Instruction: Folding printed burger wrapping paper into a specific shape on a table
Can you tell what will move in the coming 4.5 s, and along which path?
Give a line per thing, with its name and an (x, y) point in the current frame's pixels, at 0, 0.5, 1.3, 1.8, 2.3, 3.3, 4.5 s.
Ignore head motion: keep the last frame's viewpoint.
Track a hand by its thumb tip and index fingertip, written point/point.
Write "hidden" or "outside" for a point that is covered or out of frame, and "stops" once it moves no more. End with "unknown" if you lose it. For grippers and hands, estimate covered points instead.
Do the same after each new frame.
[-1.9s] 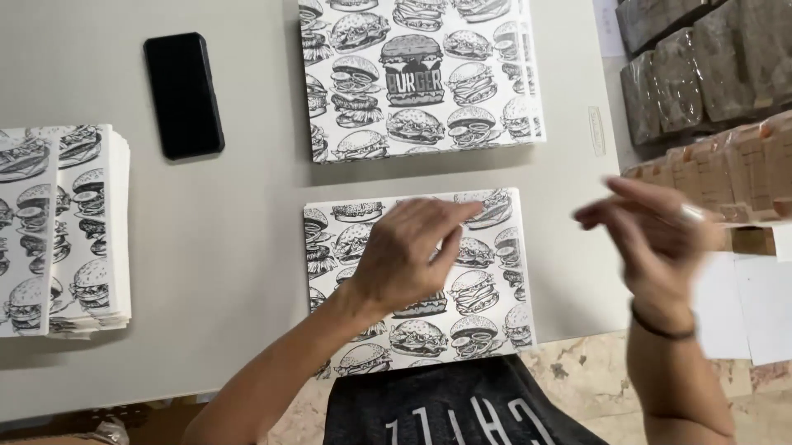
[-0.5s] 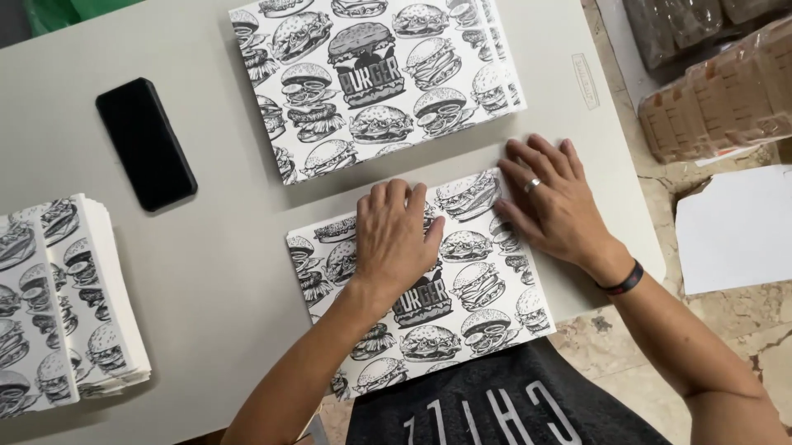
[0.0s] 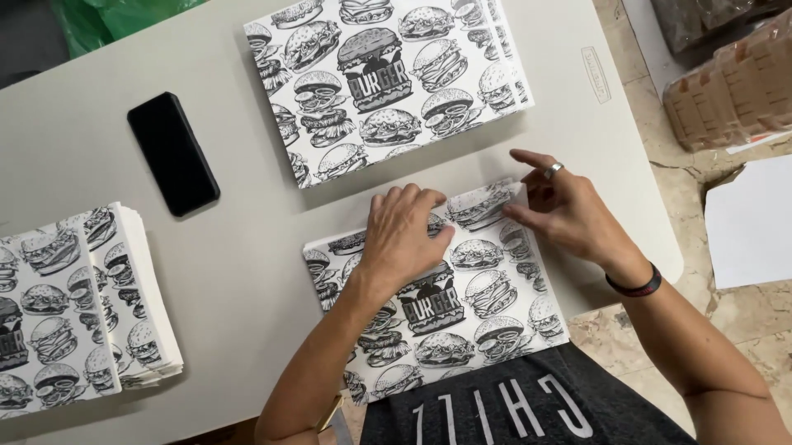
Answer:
thin stack of burger-print wrapping paper: (433, 289) (433, 289) (480, 295) (505, 252) (504, 262) (453, 308) (494, 314)
left hand: (448, 231)/(438, 202) (453, 244)/(451, 211) (366, 271)/(340, 232) (401, 288)/(404, 272) (390, 283)/(382, 247) (383, 285)/(383, 280) (384, 352)/(427, 322)
right hand: (508, 215)/(512, 160) (558, 258)/(564, 247) (575, 304)/(558, 296) (613, 282)/(612, 252) (575, 267)/(580, 222) (548, 323)/(512, 317) (577, 282)/(564, 279)

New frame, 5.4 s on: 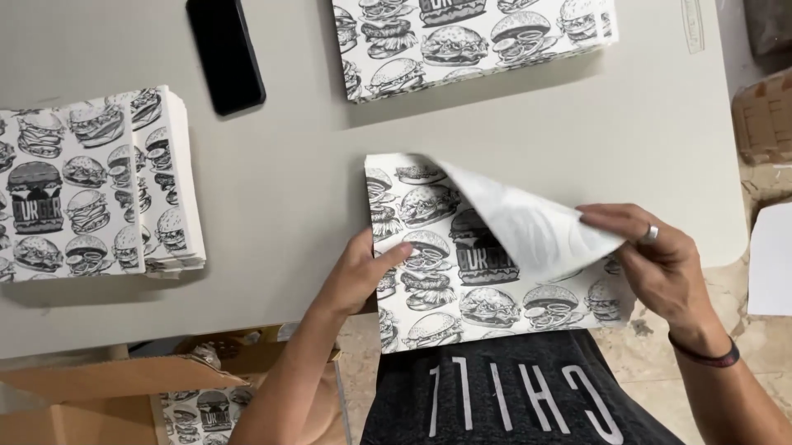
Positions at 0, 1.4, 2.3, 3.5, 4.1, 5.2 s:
thin stack of burger-print wrapping paper: (489, 247) (499, 245) (485, 249) (511, 151) (474, 203) (469, 206)
left hand: (412, 246)/(413, 230) (400, 253)/(419, 229) (407, 242)/(406, 218) (391, 196)/(368, 154) (392, 229)/(384, 198) (644, 322)/(635, 305)
right hand: (617, 239)/(592, 217) (603, 214)/(590, 216) (609, 218)/(596, 201) (633, 168)/(659, 133) (584, 202)/(583, 182) (588, 284)/(611, 234)

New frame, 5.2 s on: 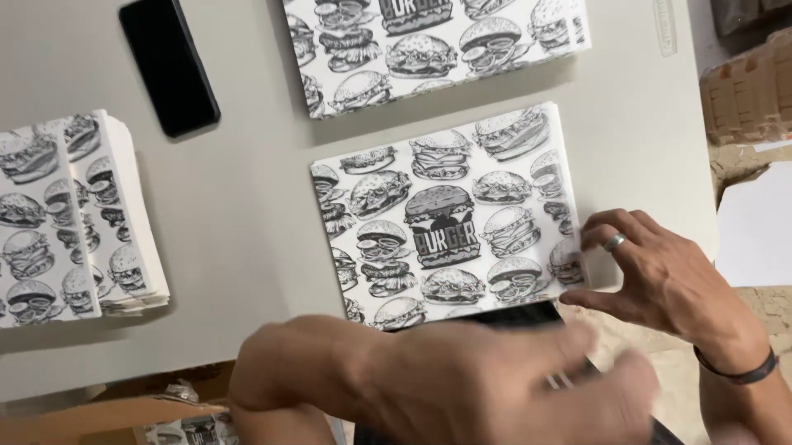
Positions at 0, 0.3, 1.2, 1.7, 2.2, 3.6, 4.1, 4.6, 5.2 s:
left hand: (622, 427)/(612, 391) (489, 222)/(492, 227) (491, 156)/(491, 127) (497, 155)/(497, 119) (502, 142)/(488, 113) (504, 130)/(482, 159) (488, 122)/(476, 163) (478, 121)/(475, 156) (496, 132)/(476, 158)
right hand: (564, 300)/(585, 248) (569, 300)/(585, 260) (574, 229)/(582, 192) (580, 165)/(581, 147) (570, 110)/(556, 85) (548, 123)/(529, 104) (552, 119)/(533, 97) (559, 117)/(542, 98) (540, 128)/(530, 108)

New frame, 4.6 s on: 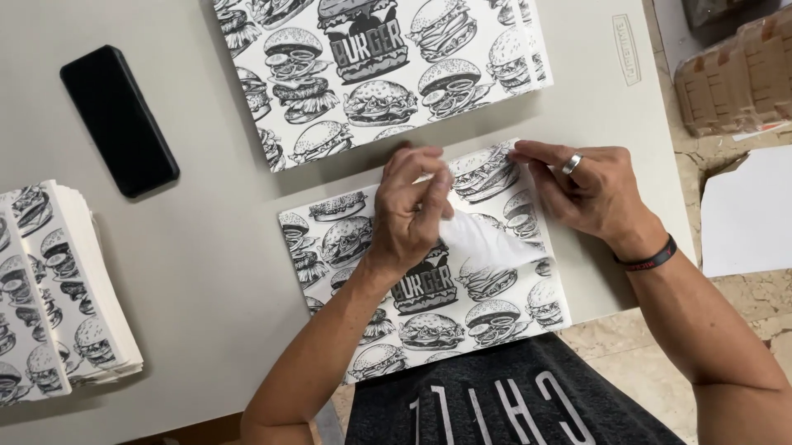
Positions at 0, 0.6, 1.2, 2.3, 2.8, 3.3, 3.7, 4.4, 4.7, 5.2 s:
left hand: (450, 178)/(451, 207) (469, 183)/(452, 206) (465, 177)/(451, 208) (473, 185)/(455, 201) (470, 185)/(471, 166) (461, 195)/(462, 195) (461, 195)/(456, 205) (466, 185)/(454, 220) (470, 186)/(453, 211) (462, 186)/(448, 216)
right hand: (533, 164)/(514, 148) (515, 176)/(503, 158) (527, 168)/(505, 152) (543, 160)/(531, 135) (515, 183)/(524, 190) (513, 178)/(525, 187) (507, 189)/(515, 196) (532, 170)/(512, 152) (519, 186)/(496, 170) (523, 173)/(504, 158)

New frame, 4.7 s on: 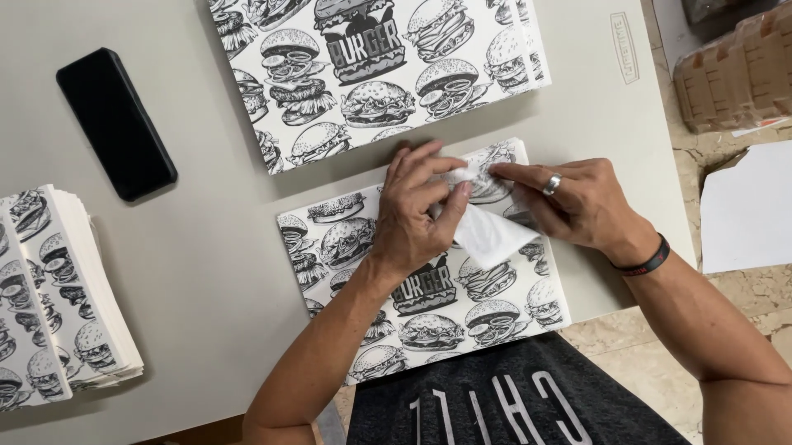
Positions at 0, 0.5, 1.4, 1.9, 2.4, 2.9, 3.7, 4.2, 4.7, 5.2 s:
left hand: (469, 187)/(452, 211) (461, 187)/(447, 217) (460, 184)/(447, 209) (466, 183)/(449, 212) (468, 183)/(447, 208) (455, 180)/(453, 181) (463, 185)/(449, 201) (468, 184)/(446, 214) (463, 182)/(442, 210) (467, 183)/(445, 216)
right hand: (519, 187)/(495, 171) (523, 173)/(503, 158) (530, 169)/(506, 159) (526, 170)/(503, 160) (530, 181)/(516, 167) (527, 216)/(515, 217) (539, 156)/(519, 140) (518, 176)/(498, 161) (542, 152)/(524, 138) (537, 151)/(543, 147)

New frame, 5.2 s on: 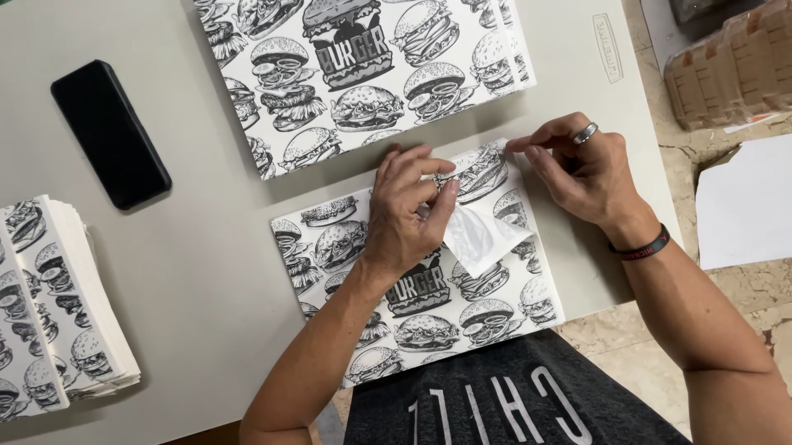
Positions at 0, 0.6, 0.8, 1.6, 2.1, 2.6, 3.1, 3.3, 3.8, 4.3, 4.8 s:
left hand: (458, 184)/(437, 217) (459, 184)/(436, 214) (461, 185)/(437, 213) (463, 194)/(456, 191) (456, 189)/(468, 171) (457, 194)/(457, 192) (462, 192)/(464, 186) (454, 196)/(458, 194) (424, 180)/(445, 177) (458, 188)/(440, 216) (464, 197)/(448, 170)
right hand: (525, 150)/(530, 146) (521, 167)/(518, 160) (520, 169)/(517, 165) (540, 139)/(527, 114) (515, 181)/(504, 143) (511, 180)/(500, 149) (509, 180)/(500, 147) (507, 187)/(499, 147) (516, 209)/(491, 198) (509, 176)/(491, 155) (540, 149)/(524, 128)

